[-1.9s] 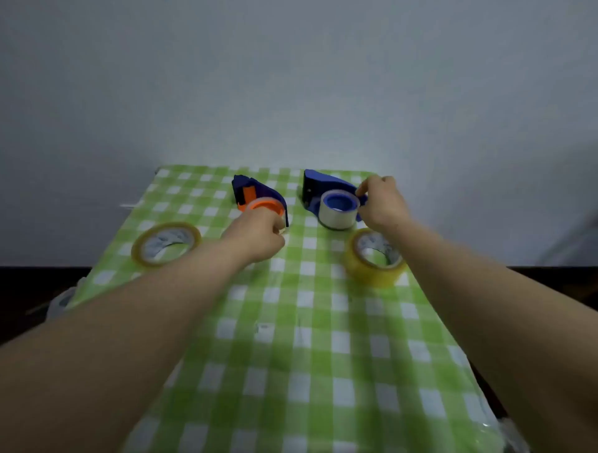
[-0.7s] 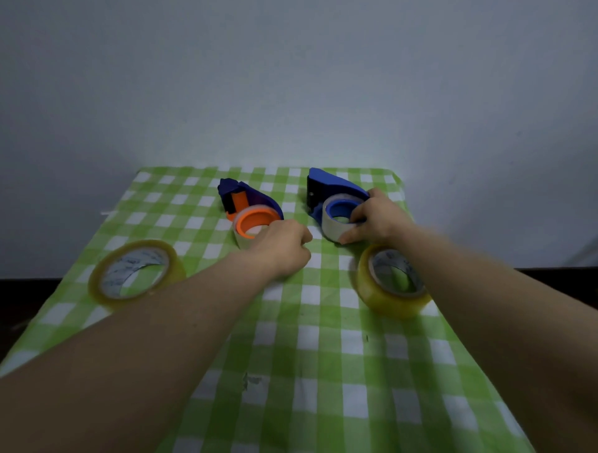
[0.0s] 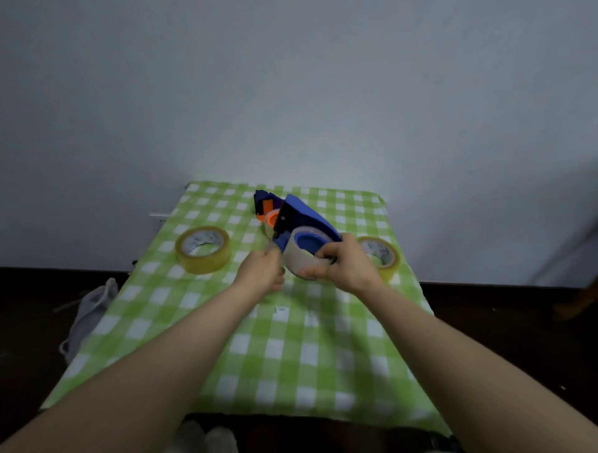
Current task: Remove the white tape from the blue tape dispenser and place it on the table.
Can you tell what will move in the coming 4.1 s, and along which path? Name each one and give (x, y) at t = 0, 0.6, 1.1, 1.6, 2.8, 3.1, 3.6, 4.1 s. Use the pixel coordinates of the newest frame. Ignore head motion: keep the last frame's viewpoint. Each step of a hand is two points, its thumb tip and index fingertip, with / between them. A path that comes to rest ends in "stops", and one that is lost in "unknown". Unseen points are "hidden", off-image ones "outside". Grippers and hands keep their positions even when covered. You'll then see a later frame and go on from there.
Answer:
blue tape dispenser: (303, 230) (281, 295) (283, 293) (285, 292) (290, 293) (292, 298) (285, 300) (287, 291)
white tape roll: (307, 252) (283, 321) (283, 319) (282, 320) (278, 320) (268, 306) (207, 314) (202, 320)
left hand: (282, 250)/(286, 262) (277, 321)/(271, 323) (301, 345)/(265, 282) (299, 342)/(265, 283) (293, 343)/(264, 286) (287, 327)/(254, 281) (228, 330)/(183, 287) (249, 302)/(232, 288)
right hand: (298, 274)/(314, 264) (301, 308)/(311, 299) (299, 302)/(303, 313) (304, 297)/(308, 316) (311, 294)/(309, 281) (312, 295)/(309, 282) (309, 296)/(308, 301) (317, 296)/(308, 305)

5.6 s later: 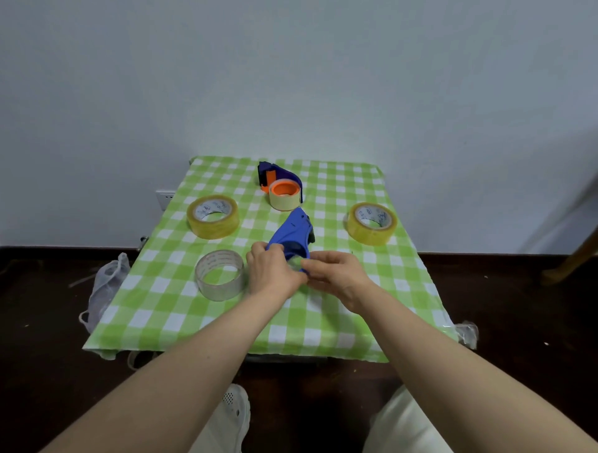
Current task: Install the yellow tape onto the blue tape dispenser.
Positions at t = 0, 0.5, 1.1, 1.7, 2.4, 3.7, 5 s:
blue tape dispenser: (292, 239) (317, 242) (314, 250) (314, 261) (314, 261) (314, 261) (317, 247)
yellow tape roll: (372, 223) (372, 223) (372, 223) (370, 222) (291, 244) (309, 253) (311, 271)
left hand: (306, 267)/(282, 246) (312, 237)/(320, 243) (296, 241)/(285, 226) (292, 235)/(290, 222) (283, 246)/(280, 246) (296, 242)/(298, 250) (313, 303)/(317, 271)
right hand: (300, 259)/(302, 259) (313, 245)/(319, 248) (320, 245)/(332, 252) (376, 234)/(366, 223) (313, 265)/(293, 242) (323, 250)/(329, 236) (350, 256)/(340, 230)

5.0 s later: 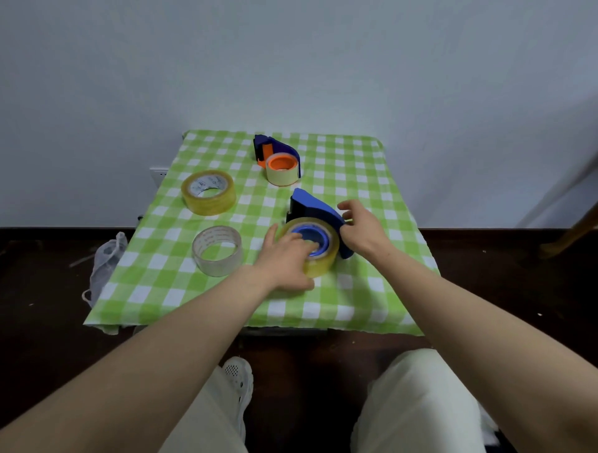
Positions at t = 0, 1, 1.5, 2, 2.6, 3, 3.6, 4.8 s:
blue tape dispenser: (316, 222) (309, 251) (311, 249) stops
yellow tape roll: (309, 246) (315, 236) (316, 240) (307, 240) (319, 240) stops
left hand: (311, 278)/(316, 246) (310, 249)/(317, 233) (310, 243)/(319, 234) (303, 224)/(309, 234) (315, 235)/(319, 236) (316, 244)/(317, 225) (313, 237)/(313, 222) (313, 242)/(318, 226)
right hand: (349, 230)/(339, 204) (307, 259)/(310, 252) (329, 231)/(319, 234) (315, 245)/(312, 237) (322, 226)/(316, 235) (325, 211)/(320, 228) stops

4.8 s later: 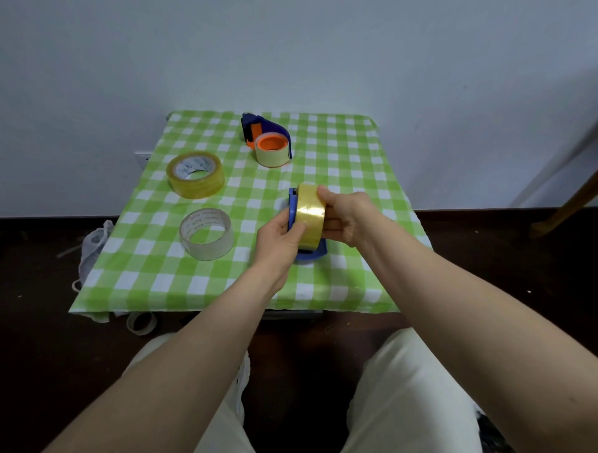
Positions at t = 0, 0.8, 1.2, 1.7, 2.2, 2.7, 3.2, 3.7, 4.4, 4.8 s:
blue tape dispenser: (305, 228) (303, 228) (304, 229) (305, 227) (305, 228) (302, 229) (297, 225) stops
yellow tape roll: (310, 217) (307, 217) (308, 216) (310, 214) (310, 217) (305, 218) (299, 217) stops
left hand: (305, 222)/(309, 206) (299, 219)/(305, 211) (311, 222)/(311, 216) (319, 219)/(311, 216) (304, 211)/(311, 213) (300, 200)/(304, 212) (289, 202)/(303, 208) (294, 198)/(305, 203) stops
right hand: (314, 189)/(312, 206) (310, 190)/(310, 206) (311, 191)/(311, 207) (311, 191)/(314, 207) (312, 191)/(314, 208) (306, 192)/(308, 207) (307, 213)/(307, 212) (309, 214)/(296, 212) (301, 207)/(303, 210) (299, 206)/(301, 207)

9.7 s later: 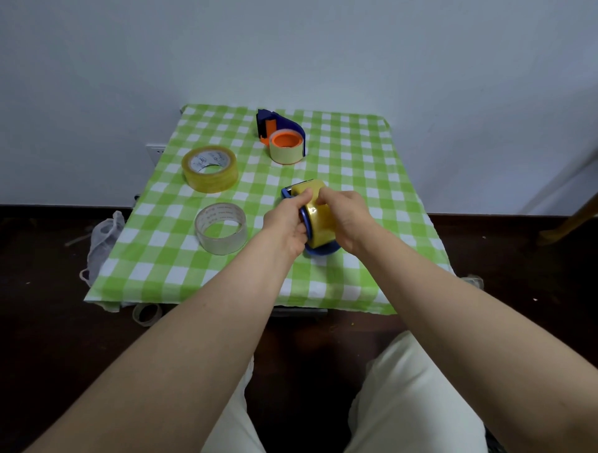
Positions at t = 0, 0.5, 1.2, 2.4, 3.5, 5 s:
right hand: (317, 200)/(326, 205) (324, 207)/(332, 208) (321, 211)/(328, 209) (328, 201)/(327, 206) (340, 196)/(345, 201) (326, 198)/(328, 202)

